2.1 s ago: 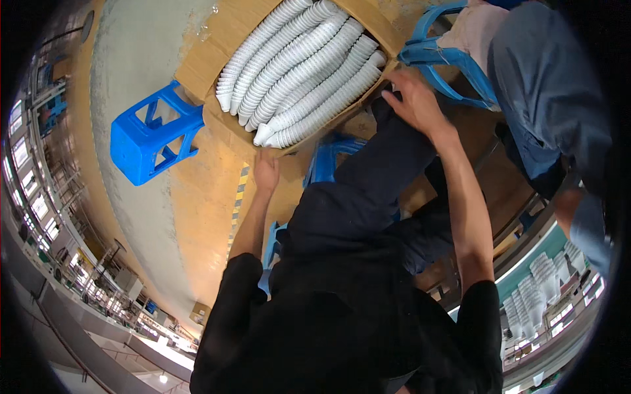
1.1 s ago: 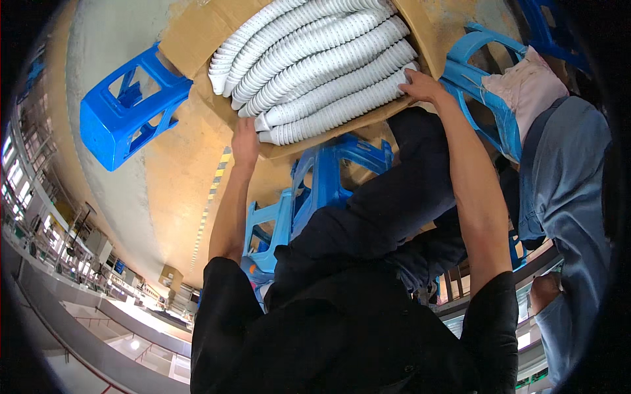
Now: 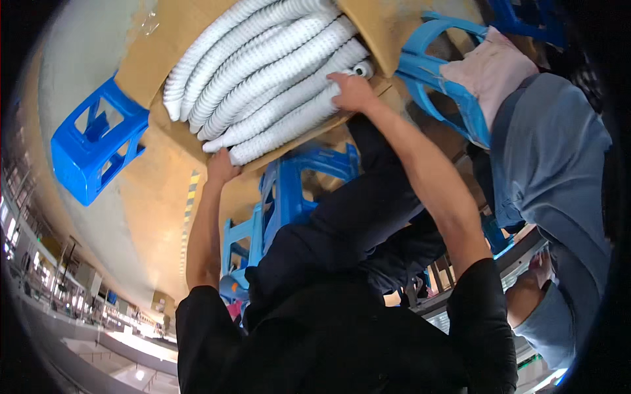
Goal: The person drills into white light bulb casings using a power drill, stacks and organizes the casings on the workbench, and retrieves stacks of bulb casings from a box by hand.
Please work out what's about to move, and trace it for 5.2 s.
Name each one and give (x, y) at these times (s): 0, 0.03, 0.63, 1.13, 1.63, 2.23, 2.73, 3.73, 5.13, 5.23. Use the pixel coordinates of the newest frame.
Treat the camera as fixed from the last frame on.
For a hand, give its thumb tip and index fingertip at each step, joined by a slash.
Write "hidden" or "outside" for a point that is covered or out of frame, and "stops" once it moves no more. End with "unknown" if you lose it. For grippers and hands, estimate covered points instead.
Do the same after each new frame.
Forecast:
long stack of white bulb casings: (291, 126) (287, 127) (303, 116) (303, 117) (312, 116) (312, 115) stops
left hand: (239, 166)/(227, 148) (240, 166)/(229, 147) (262, 159)/(246, 147) (258, 162)/(245, 147) (264, 160)/(253, 144) (268, 157)/(255, 140) (264, 158)/(250, 140) (266, 155)/(254, 139) (259, 164)/(249, 144) (262, 163)/(252, 143)
right hand: (337, 96)/(329, 76) (337, 96)/(329, 76) (344, 70)/(366, 51) (360, 79)/(361, 79) (369, 77)/(368, 75) (362, 71)/(362, 72) (359, 66)/(370, 71) (368, 86)/(369, 85) (369, 73)/(369, 73) (372, 74)/(372, 74)

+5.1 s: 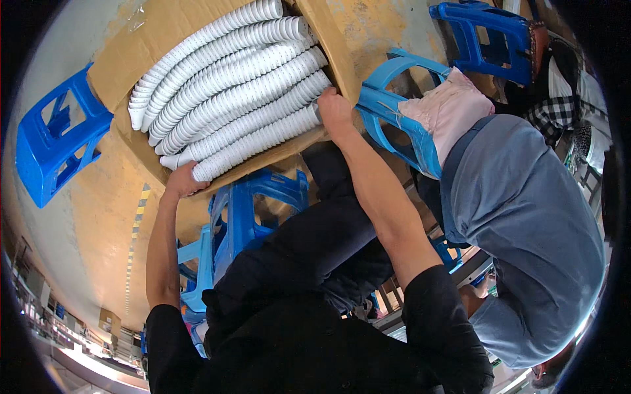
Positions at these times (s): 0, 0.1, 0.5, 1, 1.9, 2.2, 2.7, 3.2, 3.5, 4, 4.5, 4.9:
long stack of white bulb casings: (256, 141) (259, 139) (258, 141) (258, 141) (246, 138) (261, 147) (392, 330) (390, 331) (399, 334) stops
left hand: (208, 185)/(198, 164) (211, 184)/(202, 162) (210, 185)/(201, 164) (211, 185)/(201, 164) (199, 193)/(196, 170) (172, 204)/(170, 169) (335, 294)/(384, 272) (401, 319)/(417, 327) (399, 323)/(416, 328) (315, 189)/(320, 182) (286, 96)/(282, 94) (302, 78)/(296, 67)
right hand: (326, 102)/(326, 101) (328, 103)/(328, 102) (327, 96)/(330, 96) (321, 108)/(327, 105) (302, 107)/(319, 88) (364, 161)/(394, 143) (382, 360)/(396, 365) (356, 348)/(358, 353) (341, 364)/(350, 363) (314, 357)/(334, 354) (310, 350)/(322, 348) (311, 352)/(324, 354)

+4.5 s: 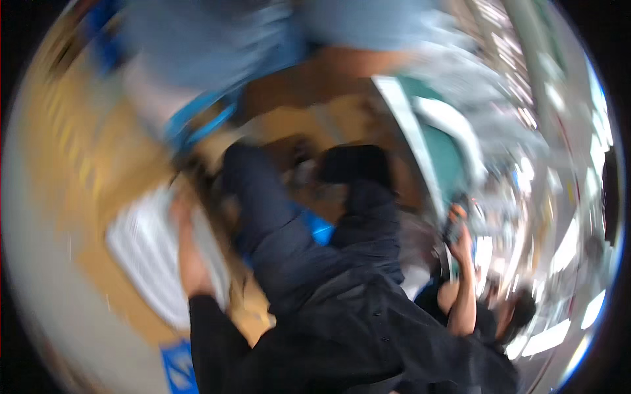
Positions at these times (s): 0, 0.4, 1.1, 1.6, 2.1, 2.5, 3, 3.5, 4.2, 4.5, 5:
orange and black power drill: (457, 219) (448, 215) (495, 250) (457, 256) (421, 252) (418, 254) (421, 250) (418, 247) (420, 258) stops
white bulb casing: hidden hidden (432, 188) (421, 189) (407, 172) (406, 165) stops
left hand: (184, 204)/(184, 205) (161, 203)/(155, 206) (468, 215)/(454, 170) (456, 180)/(450, 185) (445, 159)/(438, 162) (440, 145)/(438, 153) (445, 151)/(440, 153) (444, 158)/(437, 151) (443, 158)/(443, 156) stops
right hand: (446, 228)/(450, 213) (443, 232)/(454, 217) (490, 261)/(487, 242) (450, 266)/(452, 249) (413, 268)/(418, 255) (413, 267)/(422, 253) (418, 264)/(427, 255) (414, 263)/(422, 253) (422, 268)/(427, 258) (417, 271)/(422, 260) (421, 268)/(425, 256)

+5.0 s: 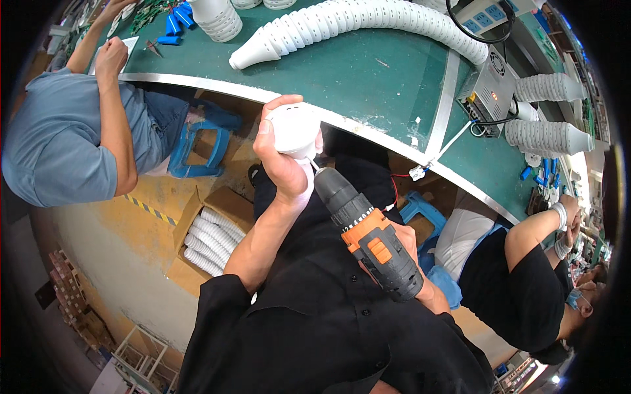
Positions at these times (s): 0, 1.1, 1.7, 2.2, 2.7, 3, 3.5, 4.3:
orange and black power drill: (368, 233) (345, 234) (345, 234) (345, 234) (346, 234) (342, 224) (340, 224) (360, 226)
left hand: (260, 121)/(301, 98) (251, 121)/(286, 96) (254, 122)/(287, 96) (252, 125)/(287, 94) (253, 125)/(287, 96) (259, 127)/(293, 100) (251, 121)/(285, 95) (262, 113)/(301, 91)
right hand: (361, 253)/(365, 236) (351, 252)/(358, 235) (353, 252)/(360, 237) (353, 251)/(360, 238) (353, 253)/(361, 238) (350, 245)/(360, 232) (347, 246)/(357, 232) (357, 248)/(365, 233)

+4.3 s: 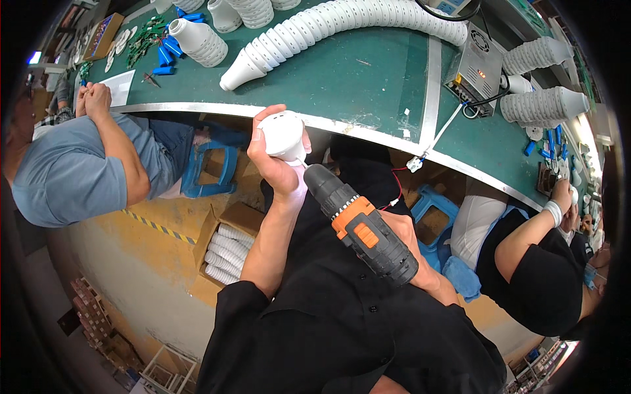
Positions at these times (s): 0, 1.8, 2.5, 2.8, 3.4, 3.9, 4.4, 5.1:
orange and black power drill: (359, 224) (372, 210) (383, 204) (400, 217) (405, 234) (408, 229) (405, 228) (403, 225)
white bulb casing: (284, 137) (510, 153) (499, 149) stops
left hand: (251, 131)/(284, 105) (500, 165)/(502, 161) (437, 84)/(449, 79) (436, 76)/(450, 74) (438, 82)/(449, 79) stops
right hand: (360, 246)/(365, 230) (379, 239)/(376, 218) (385, 235)/(386, 212) (402, 249)/(404, 225) (407, 266)/(408, 239) (409, 262)/(410, 237) (406, 260)/(409, 236) (403, 257)/(405, 233)

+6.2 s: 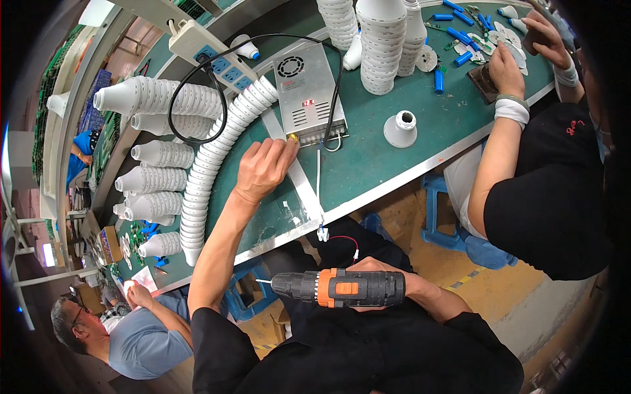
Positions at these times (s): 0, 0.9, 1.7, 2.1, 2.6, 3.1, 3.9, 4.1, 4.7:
orange and black power drill: (338, 288) (337, 288) (337, 289) (336, 289) (336, 294) (349, 266) (340, 277) (343, 272) (314, 286)
white bulb casing: (191, 257) (191, 257) (191, 257) (191, 257) (191, 257) (191, 257) (197, 248) (200, 253) (199, 278)
left hand: (292, 148)/(291, 141) (292, 148)/(292, 142) (292, 149)/(292, 141) (291, 149)/(291, 140) (267, 175)/(267, 168) (195, 251)/(165, 249) (208, 238)/(183, 240) (212, 245)/(184, 237) (208, 278)/(188, 269)
right hand: (354, 311)/(346, 295) (353, 310)/(348, 295) (353, 310)/(347, 297) (354, 311)/(349, 297) (348, 313)/(338, 296) (346, 304)/(334, 286) (340, 302)/(329, 293) (345, 303)/(335, 291) (327, 305)/(320, 291)

